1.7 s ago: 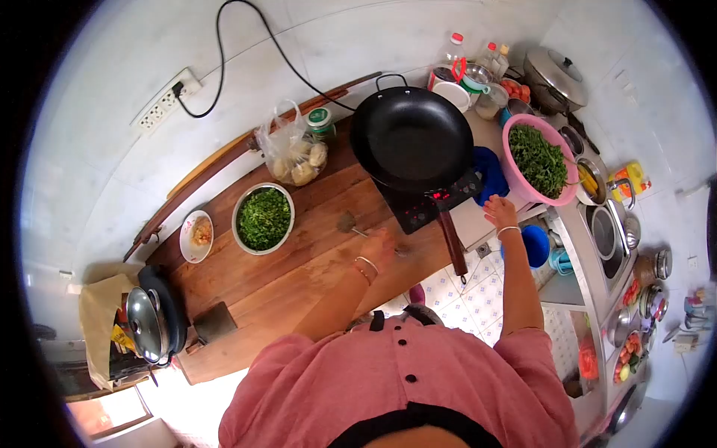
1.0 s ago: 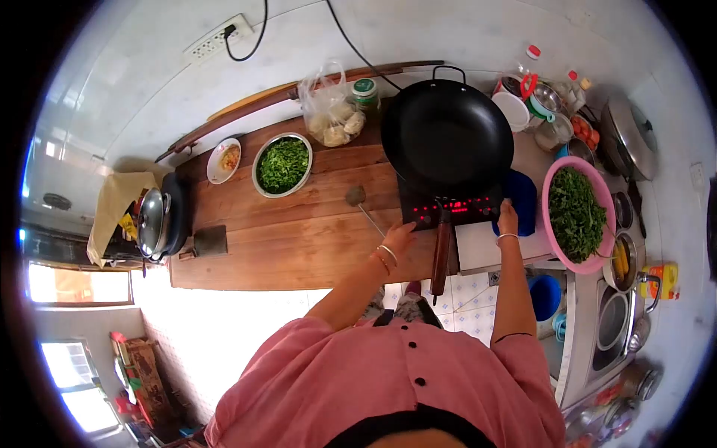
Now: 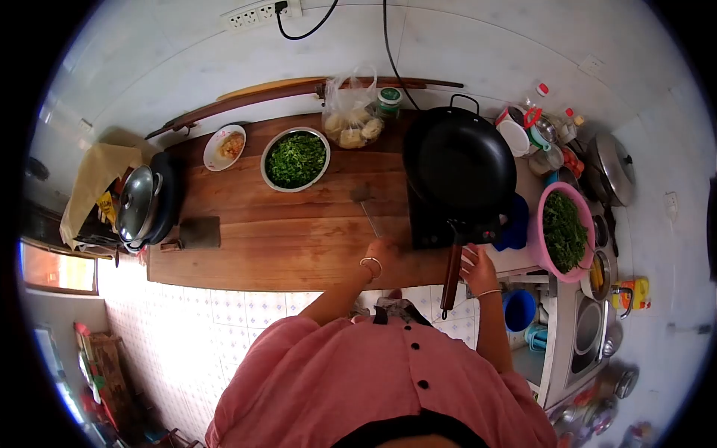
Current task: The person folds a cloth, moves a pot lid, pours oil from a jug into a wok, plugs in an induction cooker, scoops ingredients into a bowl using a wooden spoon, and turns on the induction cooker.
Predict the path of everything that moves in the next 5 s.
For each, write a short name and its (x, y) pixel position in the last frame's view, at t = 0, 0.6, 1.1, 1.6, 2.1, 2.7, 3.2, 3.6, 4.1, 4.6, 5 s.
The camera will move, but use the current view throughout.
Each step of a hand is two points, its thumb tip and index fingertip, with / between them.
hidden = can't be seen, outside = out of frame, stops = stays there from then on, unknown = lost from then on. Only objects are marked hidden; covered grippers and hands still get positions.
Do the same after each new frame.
white plastic tub: (510, 141) (510, 141) (510, 141) (510, 141) (510, 141) (511, 141) (516, 145) (540, 130) (360, 170) (308, 248) (306, 255)
round white plastic lid: (513, 137) (513, 137) (513, 137) (513, 137) (513, 137) (515, 136) (521, 140) (547, 125) (363, 164) (296, 252) (295, 257)
left hand: (396, 250)/(395, 244) (416, 260)/(426, 268) (409, 252)/(415, 261) (413, 243)/(409, 239) (468, 181)/(464, 176) (524, 122)/(520, 124) (524, 128)/(513, 121) (535, 112)/(524, 101) (325, 150)/(340, 143) (252, 220)/(281, 218) (267, 217)/(294, 224)
right hand: (483, 246)/(469, 247) (433, 231)/(431, 232) (435, 232)/(429, 230) (533, 181)/(531, 178) (523, 156)/(521, 156) (525, 144)/(522, 146) (534, 145)/(535, 142) (568, 135)/(567, 129) (395, 150)/(385, 138) (298, 231)/(290, 224) (293, 238)/(287, 231)

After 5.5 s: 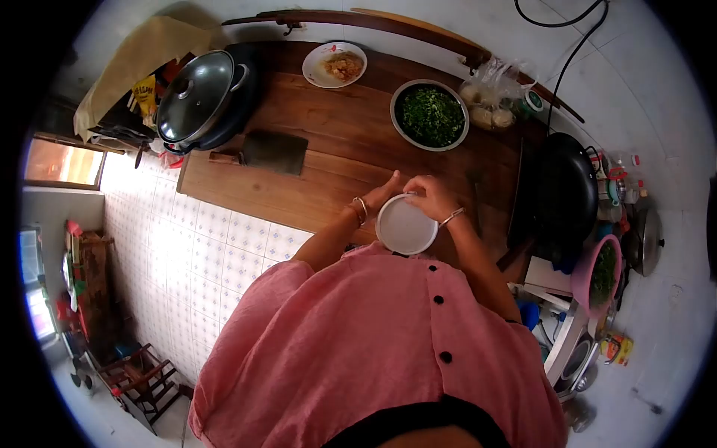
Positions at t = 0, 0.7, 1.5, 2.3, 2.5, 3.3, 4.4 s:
white plastic tub: (406, 225) (396, 193) (405, 176) (413, 176) (415, 174) (411, 165) (422, 168)
round white plastic lid: (407, 224) (466, 184) (438, 200) stops
small wooden spoon: hidden (389, 195) hidden (415, 172) (420, 169) (470, 115) (418, 173)
left hand: (399, 173)/(420, 197) (386, 168)/(391, 163) (400, 151)/(400, 148) (412, 149)/(412, 145) (406, 147)/(408, 143) (399, 142)/(398, 138) (412, 145)/(412, 141)
right hand: (406, 200)/(408, 193) (483, 170)/(487, 166) (393, 176)/(392, 170) (432, 170)/(429, 167) (444, 170)/(440, 167) (487, 116)/(486, 113) (433, 171)/(431, 166)

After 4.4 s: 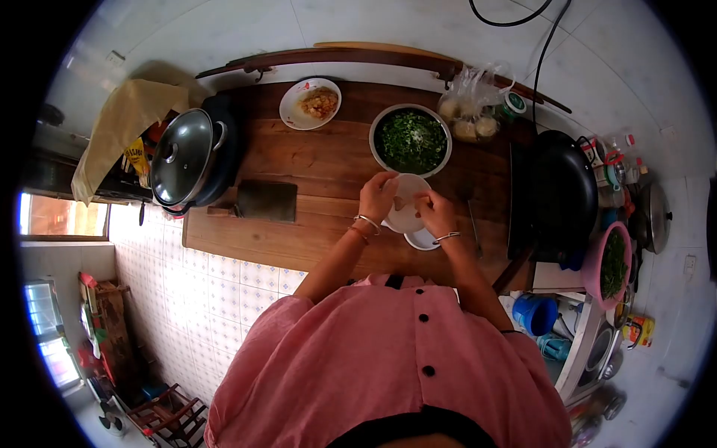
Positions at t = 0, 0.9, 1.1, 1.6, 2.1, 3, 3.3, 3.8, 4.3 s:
white plastic tub: (406, 203) (400, 199) (397, 200) (391, 201) (388, 205) (377, 212) stops
round white plastic lid: (422, 235) (422, 235) (422, 235) (422, 235) (426, 226) (453, 230) (413, 200) (388, 202) (387, 202)
small wooden spoon: (406, 204) (438, 150) (440, 154) (392, 207) (389, 209) (389, 209) hidden hidden hidden
left hand: (394, 180)/(393, 175) (385, 178)/(385, 173) (382, 179)/(383, 174) (376, 182)/(380, 177) (370, 187)/(372, 179) (440, 246)/(441, 246) (395, 222)/(388, 215) (366, 214)/(356, 205) (363, 204)/(350, 189)
right hand: (419, 201)/(417, 196) (465, 152)/(463, 149) (467, 156)/(466, 152) (398, 212)/(401, 194) (444, 218)/(450, 210) (473, 218)/(473, 214) (443, 191)/(443, 184) (416, 196)/(418, 190) (412, 188)/(416, 178)

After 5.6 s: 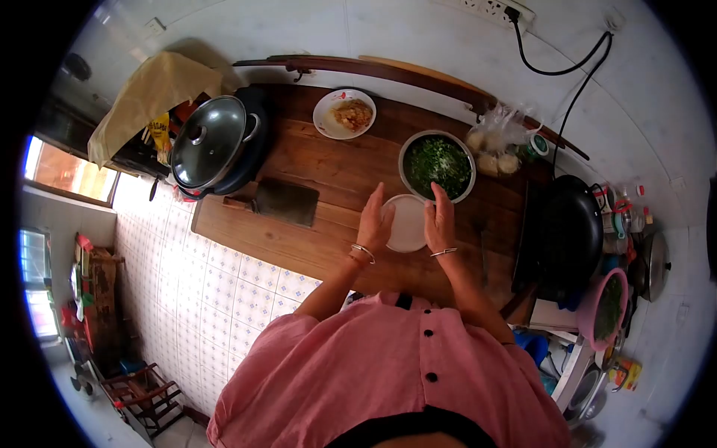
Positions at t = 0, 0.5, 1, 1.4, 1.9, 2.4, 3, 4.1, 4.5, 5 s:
white plastic tub: (406, 225) (391, 219) (355, 190) stops
round white plastic lid: (406, 223) (391, 216) (356, 188) stops
left hand: (389, 205)/(378, 183) (373, 200)/(378, 184) (338, 169)/(330, 156) (434, 233)/(433, 209) (492, 292)/(493, 284) (532, 292)/(527, 285) (549, 287)/(542, 291) (547, 289)/(545, 293) (543, 285)/(540, 286) (527, 294)/(530, 290)
right hand: (430, 202)/(435, 185) (403, 209)/(413, 188) (377, 192)/(385, 172) (447, 209)/(453, 197) (548, 278)/(546, 268) (590, 301)/(586, 295) (575, 301)/(576, 297) (530, 297)/(532, 288) (523, 303)/(525, 292) (527, 306)/(532, 293)

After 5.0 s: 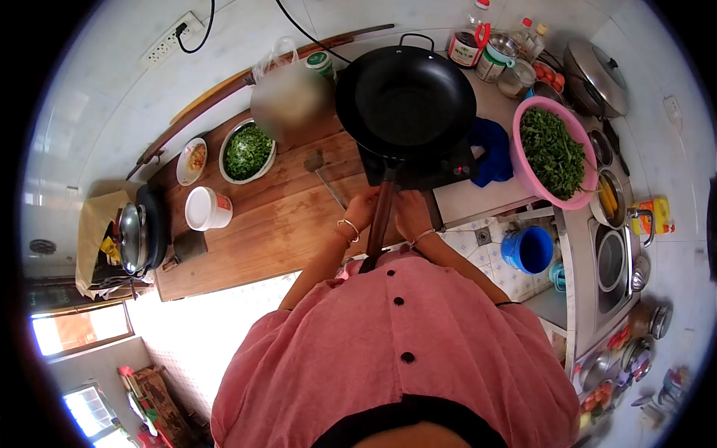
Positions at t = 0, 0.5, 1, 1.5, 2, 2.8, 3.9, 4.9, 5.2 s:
left hand: (382, 198)/(388, 191) (374, 213)/(374, 208) (377, 210)/(372, 205) (374, 210)/(372, 200) (378, 211)/(375, 188) (399, 211)/(394, 200) (391, 184)/(411, 187) (405, 182)/(421, 185) (403, 184)/(419, 186)
right hand: (399, 210)/(392, 193) (400, 217)/(391, 192) (399, 208)/(393, 194) (403, 209)/(394, 192) (405, 207)/(394, 191) (409, 188)/(406, 183) (412, 183)/(405, 184) (418, 178)/(412, 181) (417, 178)/(411, 181)

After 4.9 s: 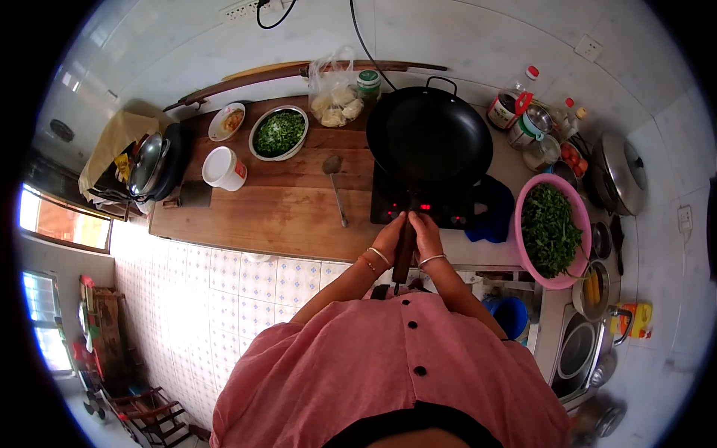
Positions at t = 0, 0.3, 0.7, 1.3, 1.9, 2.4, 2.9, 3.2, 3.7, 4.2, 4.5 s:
left hand: (402, 211)/(415, 218) (400, 212)/(413, 219) (395, 212)/(408, 218) (373, 212)/(363, 193) (372, 203)/(366, 178) (342, 188)/(342, 168) (340, 183)/(344, 169) (346, 186)/(345, 171) (412, 246)/(410, 212) (447, 258)/(457, 222) (449, 258)/(457, 222)
right hand: (413, 211)/(408, 212) (412, 211)/(407, 212) (408, 211)/(403, 212) (388, 203)/(382, 206) (427, 212)/(423, 211) (459, 208)/(456, 207) (443, 212)/(439, 210) (436, 208)/(432, 207) (432, 220)/(432, 214) (458, 257)/(471, 223) (455, 255)/(469, 221)

